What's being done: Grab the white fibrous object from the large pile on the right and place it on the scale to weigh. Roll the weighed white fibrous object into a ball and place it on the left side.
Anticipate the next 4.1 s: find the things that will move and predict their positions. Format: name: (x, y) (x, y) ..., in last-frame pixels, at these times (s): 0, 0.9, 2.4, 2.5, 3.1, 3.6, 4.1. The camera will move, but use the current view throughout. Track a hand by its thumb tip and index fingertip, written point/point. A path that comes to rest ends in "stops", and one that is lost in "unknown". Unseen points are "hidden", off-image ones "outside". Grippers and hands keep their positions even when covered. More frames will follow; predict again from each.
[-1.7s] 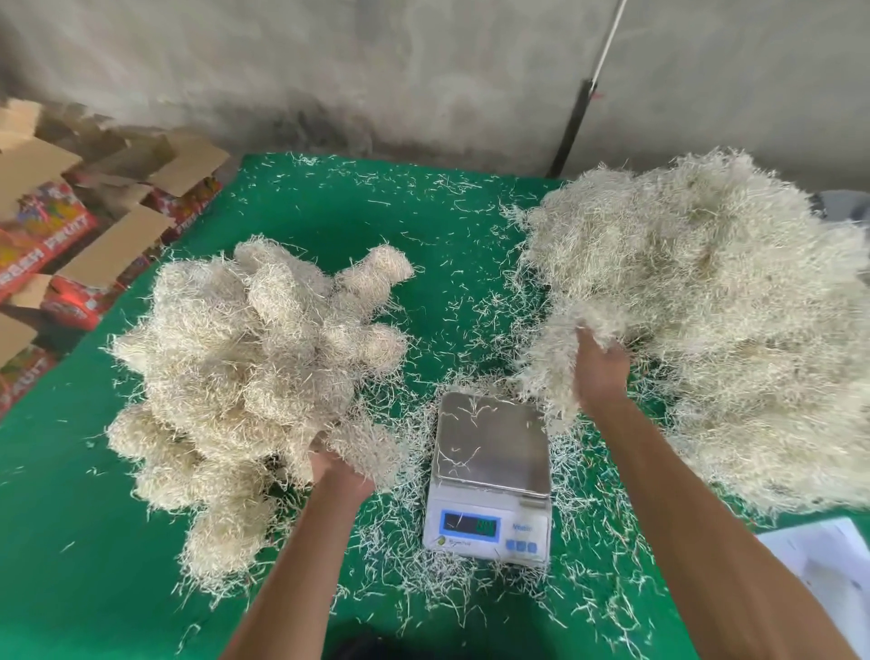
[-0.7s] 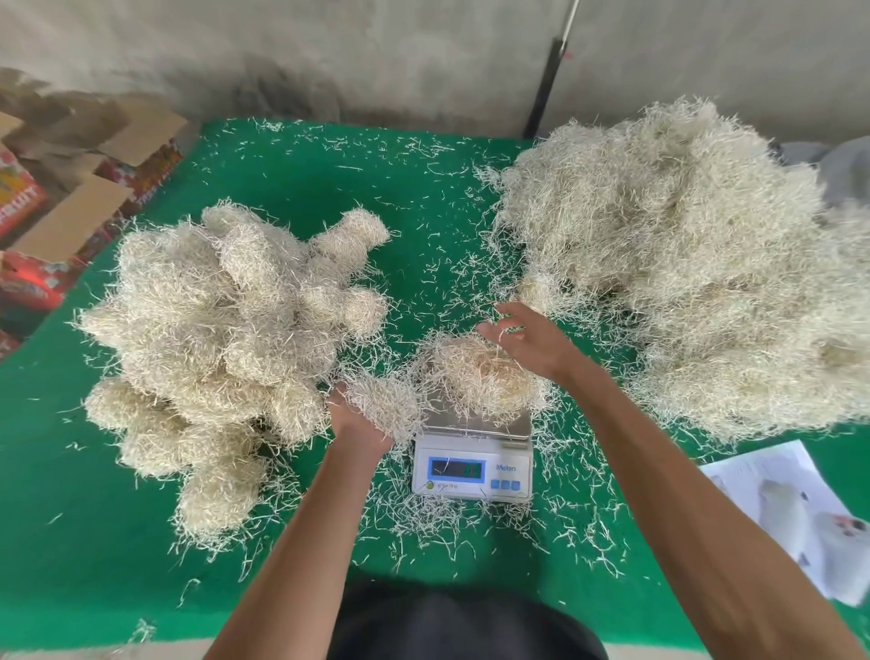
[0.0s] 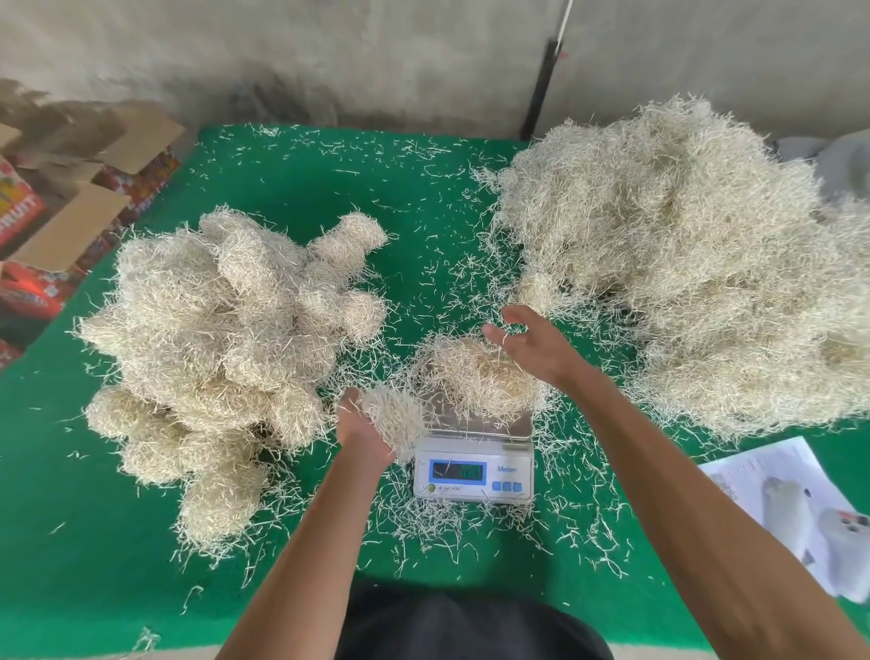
clump of white fibrous shreds: (477, 378) (463, 363) (387, 261) (369, 283) (369, 266) (219, 240) hidden
clump of white fibrous shreds: (393, 416) (380, 438) (380, 438) (380, 438) (380, 438) (380, 438) (372, 454)
left hand: (363, 460)/(368, 417) (400, 366)/(377, 384) (375, 265)/(401, 268) (371, 279)/(372, 274) (264, 273)/(326, 276) (225, 333)/(239, 326) (326, 357)/(334, 345)
right hand: (486, 326)/(502, 304) (471, 364)/(477, 335) (392, 275)/(387, 239) (354, 278)/(345, 250) (367, 289)/(374, 255) (224, 235)/(250, 212) (373, 486)/(368, 417)

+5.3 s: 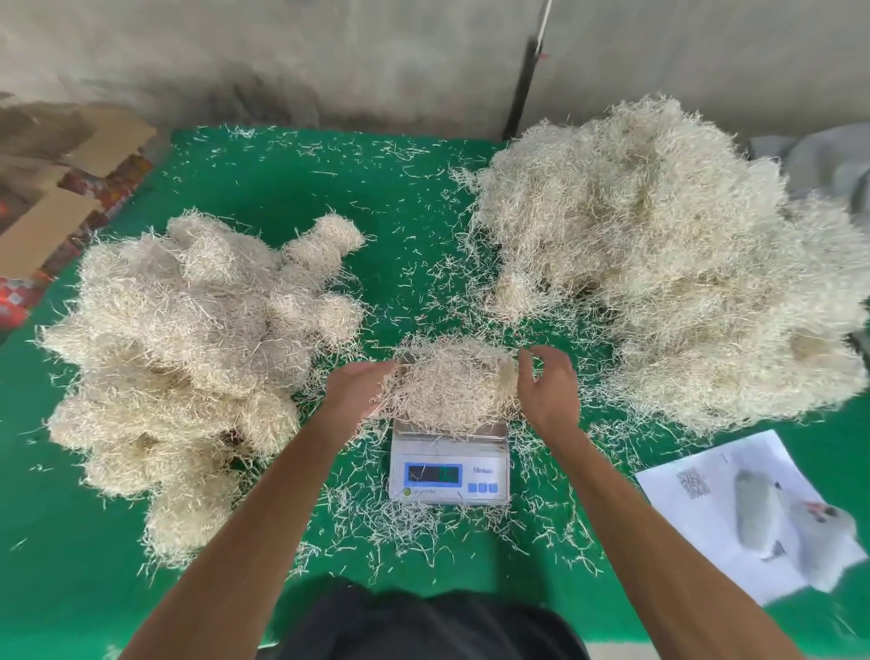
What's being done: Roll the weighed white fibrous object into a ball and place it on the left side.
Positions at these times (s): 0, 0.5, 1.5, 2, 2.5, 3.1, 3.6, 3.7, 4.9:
clump of white fibrous shreds: (453, 386) (454, 386) (388, 348) (344, 302) (300, 285) (234, 291) (114, 248) (114, 248) hidden
left hand: (393, 363)/(385, 366) (383, 374)/(384, 368) (390, 340)/(415, 359) (335, 302)/(349, 311) (298, 268)/(327, 272) (186, 263)/(257, 286) (109, 298)/(163, 321) (160, 308)/(189, 320) (544, 283)/(520, 256)
right hand: (525, 352)/(532, 351) (516, 369)/(526, 356) (402, 343)/(390, 367) (352, 305)/(356, 281) (296, 277)/(285, 236) (219, 296)/(216, 270) (106, 224)/(153, 155) (151, 242)/(189, 182) (550, 246)/(558, 215)

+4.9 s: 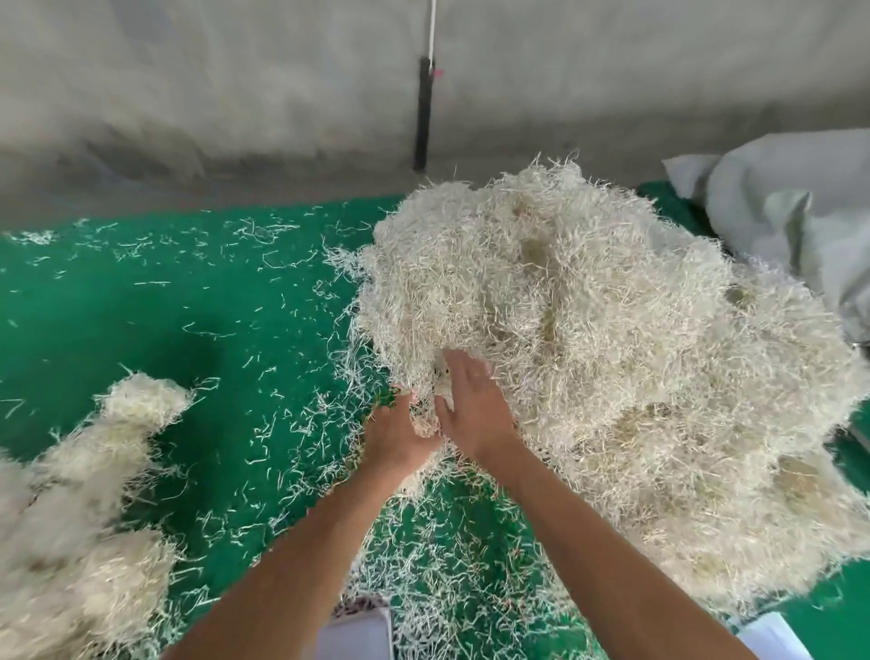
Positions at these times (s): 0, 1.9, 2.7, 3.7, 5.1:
clump of white fibrous shreds: (428, 415) (56, 618) outside outside outside
left hand: (443, 439)/(409, 395) outside outside outside outside/(198, 635)
right hand: (439, 395)/(443, 348) (208, 594)/(191, 501) outside/(345, 594) outside/(307, 610) outside/(257, 600)

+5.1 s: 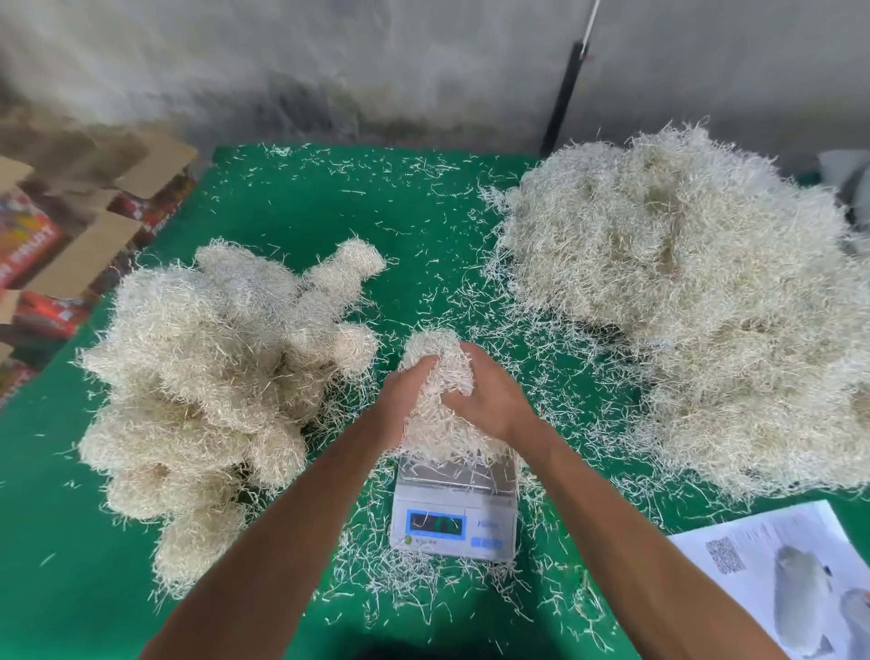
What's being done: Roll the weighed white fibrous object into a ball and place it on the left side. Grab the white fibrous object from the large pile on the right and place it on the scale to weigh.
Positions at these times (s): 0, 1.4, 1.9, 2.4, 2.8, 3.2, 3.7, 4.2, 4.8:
clump of white fibrous shreds: (440, 395) hidden hidden (457, 411) (471, 432) (461, 435) (461, 435) (452, 429) (461, 402)
loose clump of white fibrous shreds: hidden (519, 351) (555, 367) (593, 385) (591, 396) stops
right hand: (442, 396)/(460, 342) (552, 344)/(547, 353) unknown

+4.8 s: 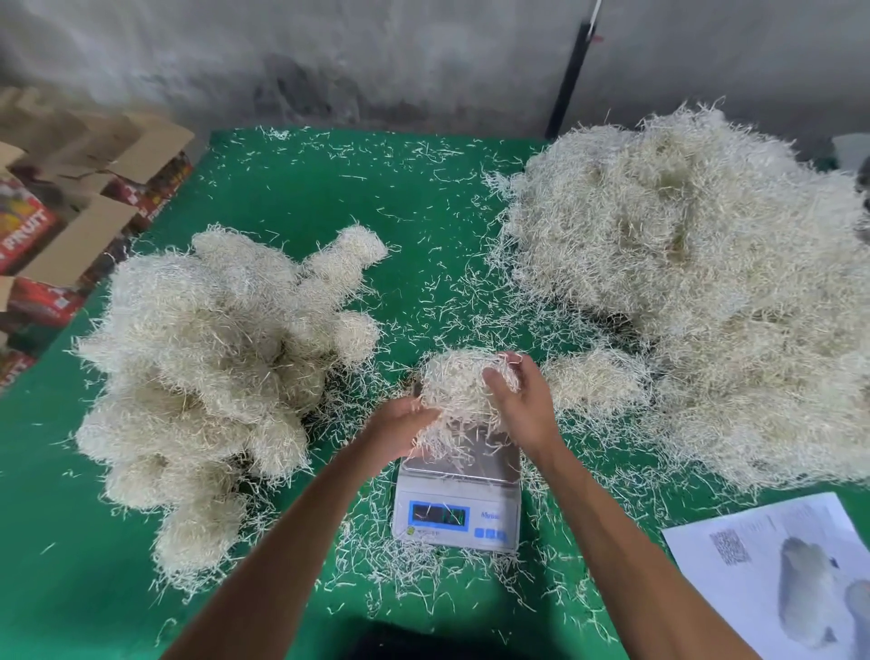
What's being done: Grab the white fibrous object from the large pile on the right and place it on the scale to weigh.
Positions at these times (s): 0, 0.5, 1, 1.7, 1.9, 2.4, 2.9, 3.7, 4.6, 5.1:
clump of white fibrous shreds: (465, 392) (483, 402) (480, 409) (480, 409) (480, 409) (460, 402) (468, 380) (485, 375) (482, 372) (494, 357)
small tuft of white strands: hidden hidden hidden hidden hidden hidden (307, 375) (363, 406) (430, 323) (521, 297)
left hand: (436, 415)/(426, 409) (402, 420)/(397, 421) (385, 424)/(390, 448) (396, 420)/(402, 416) (417, 419)/(407, 413) (443, 420)/(433, 399) (311, 390)/(318, 391) (362, 410)/(345, 417) (418, 323)/(427, 299) (429, 299)/(434, 296)
right hand: (485, 370)/(497, 351) (537, 376)/(520, 377) (566, 386)/(544, 380) (554, 385)/(549, 378) (544, 382)/(545, 373) (473, 398)/(475, 361) (488, 374)/(495, 340) (507, 375)/(510, 348) (410, 351)/(418, 300) (509, 291)/(509, 305)

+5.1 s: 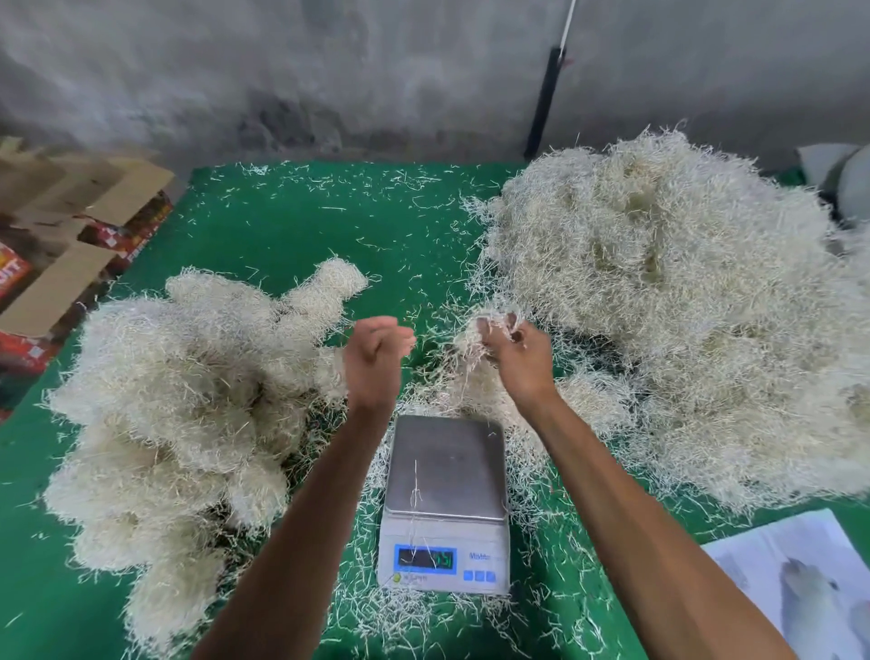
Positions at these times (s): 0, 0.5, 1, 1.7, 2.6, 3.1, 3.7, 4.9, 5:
clump of white fibrous shreds: (469, 388) (469, 388) (524, 412) (468, 442) (444, 458) (444, 458) (430, 448) (258, 413) (236, 408)
small tuft of white strands: (495, 331) (570, 262) hidden hidden hidden hidden hidden hidden hidden
left hand: (401, 337)/(406, 334) (439, 333)/(443, 343) (522, 417)/(521, 368) (481, 452)/(453, 396) (394, 477)/(382, 460) (363, 474)/(358, 463) (361, 482)/(358, 477) unknown
right hand: (482, 325)/(484, 338) (551, 246)/(566, 266) (577, 343)/(626, 331) (513, 383)/(533, 360) (501, 442)/(521, 416) (485, 426)/(510, 403) (410, 475)/(429, 419) unknown

